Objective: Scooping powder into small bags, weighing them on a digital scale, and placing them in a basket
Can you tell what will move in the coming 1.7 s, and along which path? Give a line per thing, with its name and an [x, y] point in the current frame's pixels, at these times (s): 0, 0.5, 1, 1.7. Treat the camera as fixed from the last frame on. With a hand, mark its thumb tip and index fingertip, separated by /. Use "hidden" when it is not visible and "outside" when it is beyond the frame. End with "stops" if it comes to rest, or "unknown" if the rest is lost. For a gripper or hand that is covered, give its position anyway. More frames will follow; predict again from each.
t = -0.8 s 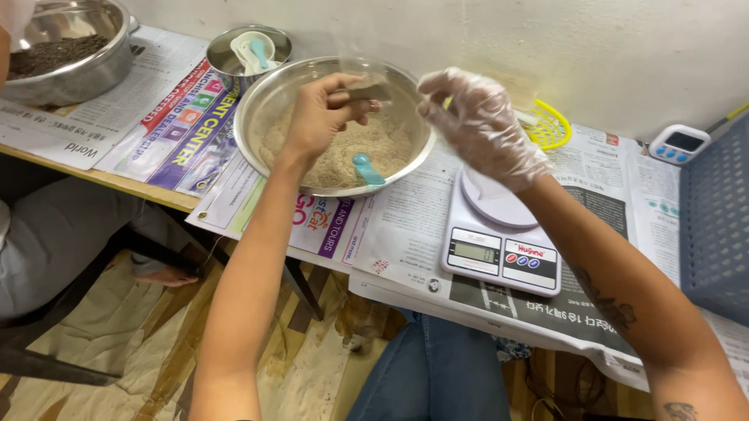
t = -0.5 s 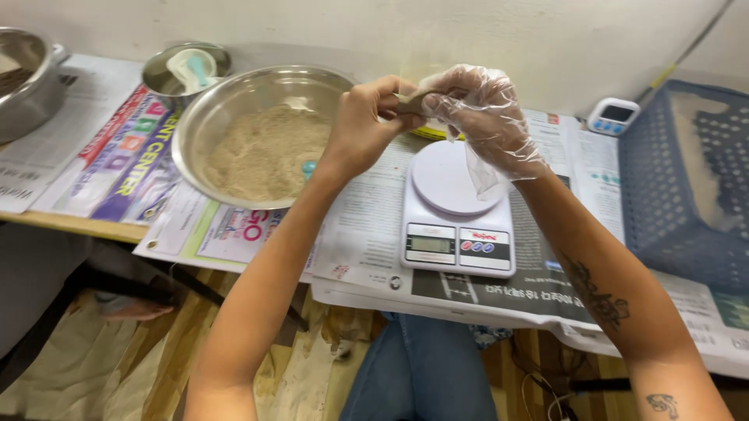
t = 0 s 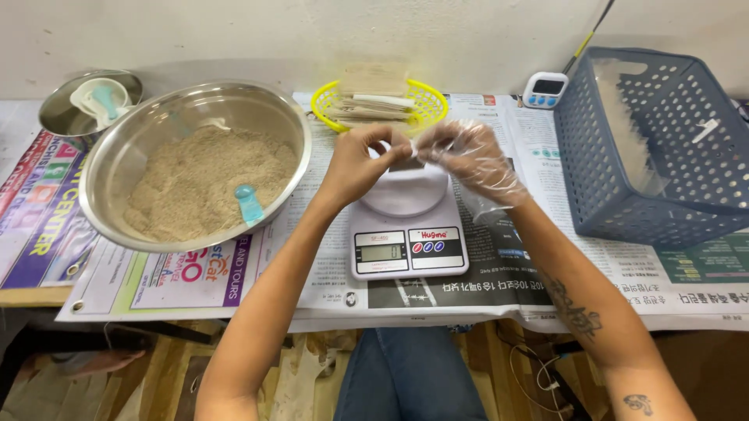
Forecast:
small clear bag of powder: [406, 158] [410, 160] [406, 166] [402, 186]
left hand: [412, 149]/[407, 144] [410, 155]/[406, 144] [407, 170]/[403, 152] [374, 141]/[363, 128]
right hand: [412, 152]/[412, 146] [416, 162]/[415, 156] [425, 152]/[417, 149] [414, 174]/[420, 166]

